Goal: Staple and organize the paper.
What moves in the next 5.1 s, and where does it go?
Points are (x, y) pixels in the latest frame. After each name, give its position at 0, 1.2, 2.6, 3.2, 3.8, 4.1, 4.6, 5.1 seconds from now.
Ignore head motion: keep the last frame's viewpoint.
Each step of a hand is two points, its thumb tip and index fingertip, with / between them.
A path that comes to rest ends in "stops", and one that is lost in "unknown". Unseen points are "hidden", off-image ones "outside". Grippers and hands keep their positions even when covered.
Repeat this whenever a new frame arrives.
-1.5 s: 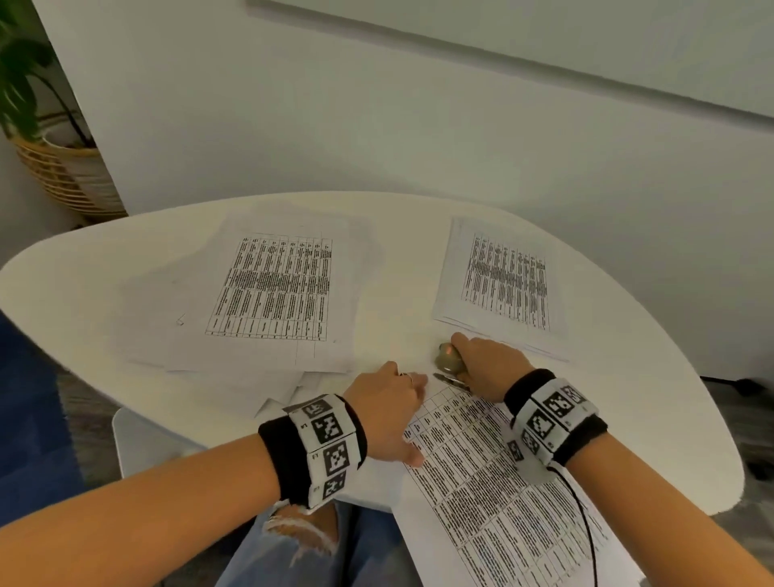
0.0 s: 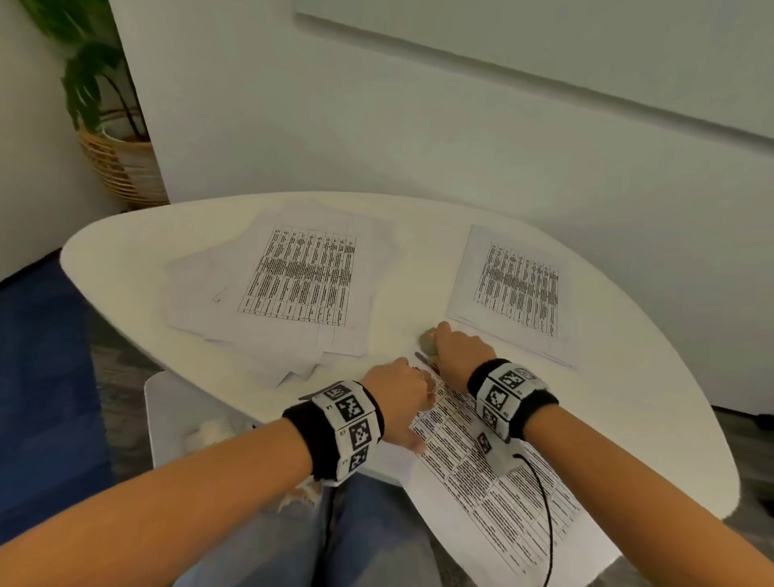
grey-beige stapler: (440, 358) (442, 372) (408, 353) (415, 347) (437, 353) (460, 350) stops
set of printed sheets: (493, 478) (484, 487) (468, 464) (458, 452) (441, 429) stops
left hand: (428, 446)/(435, 398) (409, 436)/(393, 371) (403, 423)/(393, 372) (394, 383)/(381, 343) (371, 361)/(375, 353) (276, 325)/(281, 318) (193, 355)/(205, 354) (178, 372)/(193, 368)
right hand: (438, 356)/(441, 336) (423, 369)/(435, 346) (402, 348)/(416, 334) (413, 344)/(425, 324) (437, 365)/(426, 335) (446, 345)/(458, 334) (402, 301)/(401, 297) (390, 292)/(393, 304)

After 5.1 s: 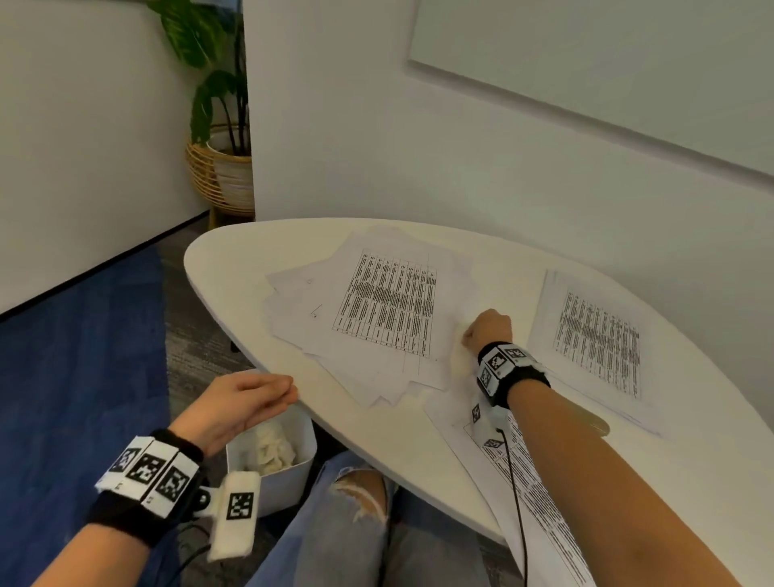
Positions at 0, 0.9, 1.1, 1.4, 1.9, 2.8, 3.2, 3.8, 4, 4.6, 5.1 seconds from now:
left hand: (285, 384)/(294, 381) (318, 380)/(330, 384) (328, 372)/(352, 391) (322, 373)/(349, 390) (328, 380)/(352, 390) (262, 381)/(255, 376) (247, 369)/(227, 358) (435, 369)/(435, 353) (425, 361)/(433, 356) (245, 348)/(257, 352) (269, 376)/(272, 383)
right hand: (471, 330)/(475, 343) (422, 340)/(423, 351) (346, 371)/(346, 375) (339, 380)/(337, 369) (340, 377)/(338, 375) (445, 393)/(439, 385) (447, 383)/(445, 380) (425, 343)/(407, 370) (425, 353)/(415, 378) (492, 425)/(507, 431) (525, 456)/(527, 452)

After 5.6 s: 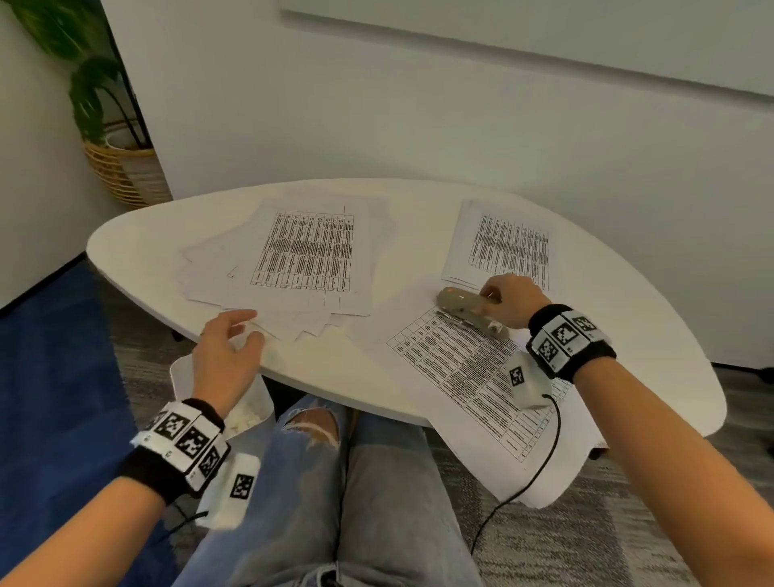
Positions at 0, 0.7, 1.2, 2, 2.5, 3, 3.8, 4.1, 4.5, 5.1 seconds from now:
grey-beige stapler: (473, 310) (570, 327) stops
set of printed sheets: (474, 382) (475, 385) (467, 389) (542, 248) (507, 248) (499, 247) (504, 268) (486, 266) (483, 245) (393, 207)
left hand: (255, 331)/(255, 311) (388, 364)/(375, 352) (370, 365)/(356, 350) (459, 223)/(428, 193) (433, 153)/(406, 129) (424, 139)/(401, 118) (415, 116)/(422, 77) (417, 132)/(353, 53) (422, 169)/(380, 132) (344, 173)/(302, 142)
right hand: (477, 308)/(482, 298) (479, 354)/(492, 319) (472, 374)/(499, 343) (547, 258)/(569, 220) (535, 225)/(544, 206) (514, 224)/(545, 189) (557, 174)/(641, 119) (515, 222)/(530, 193) (507, 222)/(523, 189) (515, 271)/(520, 258)

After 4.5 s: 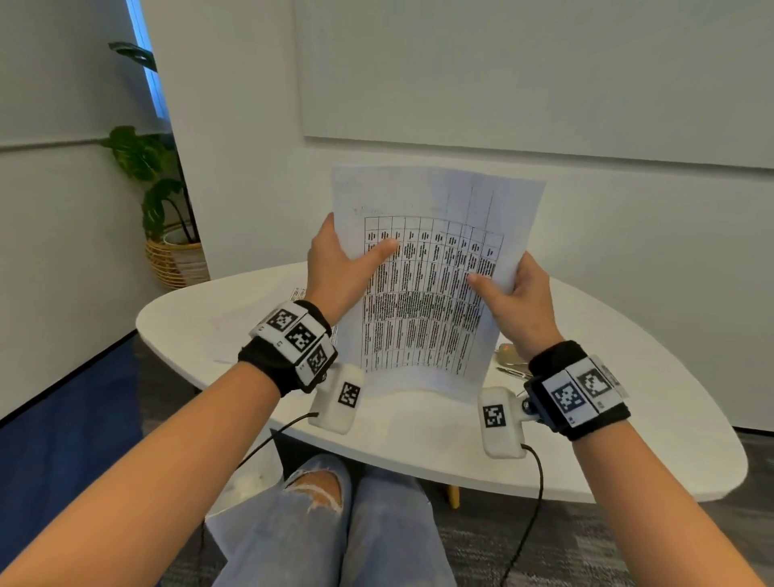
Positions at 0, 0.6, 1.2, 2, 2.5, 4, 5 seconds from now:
grey-beige stapler: (518, 362) (518, 362) (511, 377) (524, 284) (512, 289) (468, 374) (468, 374)
set of printed sheets: (429, 287) (375, 269) (362, 337) (397, 425) (397, 435) (476, 259) (497, 301)
left hand: (394, 238)/(363, 215) (339, 246)/(308, 226) (351, 287)/(335, 266) (402, 361)/(394, 345) (407, 369)/(399, 353) (334, 296)/(329, 293) (297, 357)/(254, 336)
right hand: (470, 276)/(482, 250) (496, 323)/(502, 311) (528, 378)/(525, 369) (539, 251)/(517, 262) (516, 255)/(497, 274) (514, 295)/(518, 293) (431, 325)/(440, 314)

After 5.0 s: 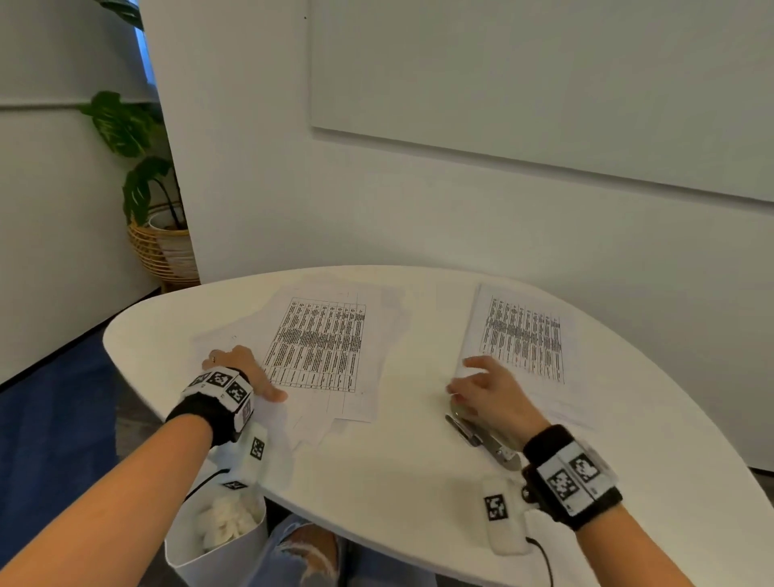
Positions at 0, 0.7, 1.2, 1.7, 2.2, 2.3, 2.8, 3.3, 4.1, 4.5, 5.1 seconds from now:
grey-beige stapler: (484, 432) (484, 429) (484, 427) (517, 399) (479, 399) (477, 406) (439, 410) (421, 398) (421, 390) (409, 390) (409, 390)
set of printed sheets: (316, 345) (331, 366) (362, 401) (384, 423) (414, 461) (433, 498) (456, 510) (454, 515) (449, 504) (454, 509) (456, 515)
left hand: (289, 396)/(240, 364) (308, 422)/(294, 406) (319, 429)/(317, 408) (339, 446)/(323, 409) (403, 524)/(409, 459) (418, 556)/(429, 494) (390, 472)/(385, 421) (393, 476)/(383, 422) (389, 476)/(386, 422) (390, 481)/(384, 426) (391, 481)/(384, 434)
right hand: (451, 380)/(460, 364) (383, 393)/(393, 390) (463, 411)/(472, 402) (517, 397)/(520, 387) (473, 387)/(478, 375) (468, 393)/(472, 380) (427, 407)/(433, 389) (406, 393)/(404, 372) (408, 395)/(413, 377) (404, 389)/(398, 371) (395, 380)/(414, 371)

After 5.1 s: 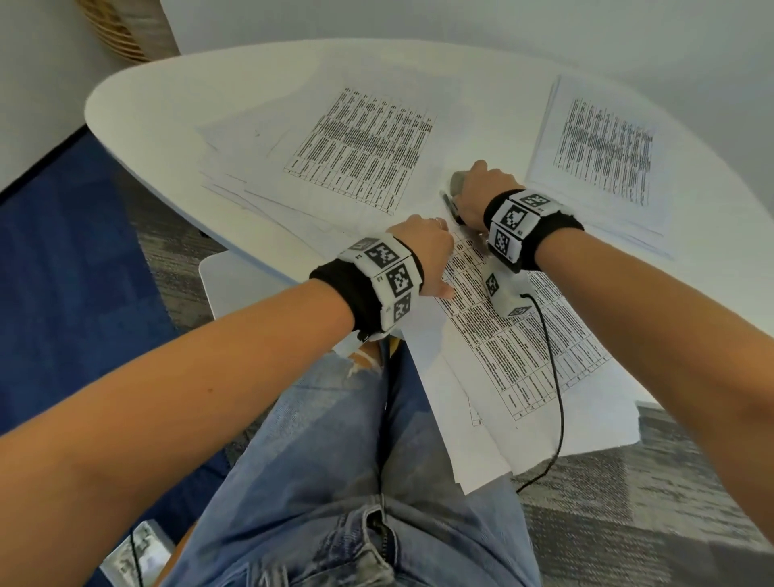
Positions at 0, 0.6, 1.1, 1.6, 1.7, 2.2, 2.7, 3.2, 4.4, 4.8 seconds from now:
grey-beige stapler: (467, 206) (477, 217) (450, 230) (434, 237) (435, 227) (425, 216) (428, 215) (412, 195) (409, 223) (404, 222)
set of printed sheets: (514, 327) (505, 328) (497, 327) (490, 339) (494, 338) (490, 335) (495, 339) (491, 332) (493, 318) (495, 319)
left hand: (454, 294)/(441, 249) (423, 257)/(412, 208) (410, 272)/(391, 224) (410, 274)/(389, 235) (411, 274)/(392, 233) (411, 272)/(395, 231) (412, 271)/(397, 221) (411, 267)/(395, 215) (381, 251)/(365, 232) (381, 251)/(368, 232)
right hand: (458, 191)/(479, 182) (462, 214)/(477, 192) (447, 231)/(449, 209) (430, 234)/(434, 224) (435, 223)/(434, 210) (416, 212)/(429, 202) (417, 206)/(437, 199) (412, 192)/(416, 174) (404, 221)/(403, 198) (401, 218)/(407, 204)

